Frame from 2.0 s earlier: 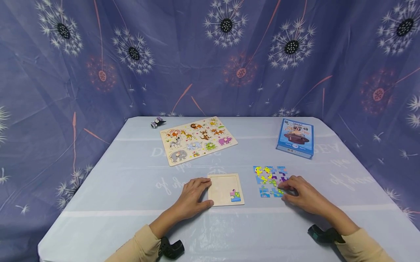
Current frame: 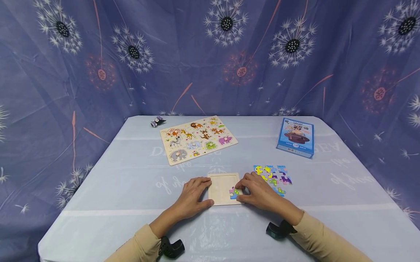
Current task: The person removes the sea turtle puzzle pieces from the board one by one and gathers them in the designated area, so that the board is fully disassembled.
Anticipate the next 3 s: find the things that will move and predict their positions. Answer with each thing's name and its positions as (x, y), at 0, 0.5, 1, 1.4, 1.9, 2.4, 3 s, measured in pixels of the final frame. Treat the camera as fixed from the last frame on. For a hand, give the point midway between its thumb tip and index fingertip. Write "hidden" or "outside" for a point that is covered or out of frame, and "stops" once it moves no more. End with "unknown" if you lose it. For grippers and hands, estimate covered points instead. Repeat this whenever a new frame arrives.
pink, green and blue jigsaw piece: (235, 194) (235, 193) (235, 194) (237, 192) (265, 188) (285, 187) (289, 189)
right hand: (236, 197) (236, 197) (236, 198) (239, 196) (270, 191) (293, 194) (296, 194)

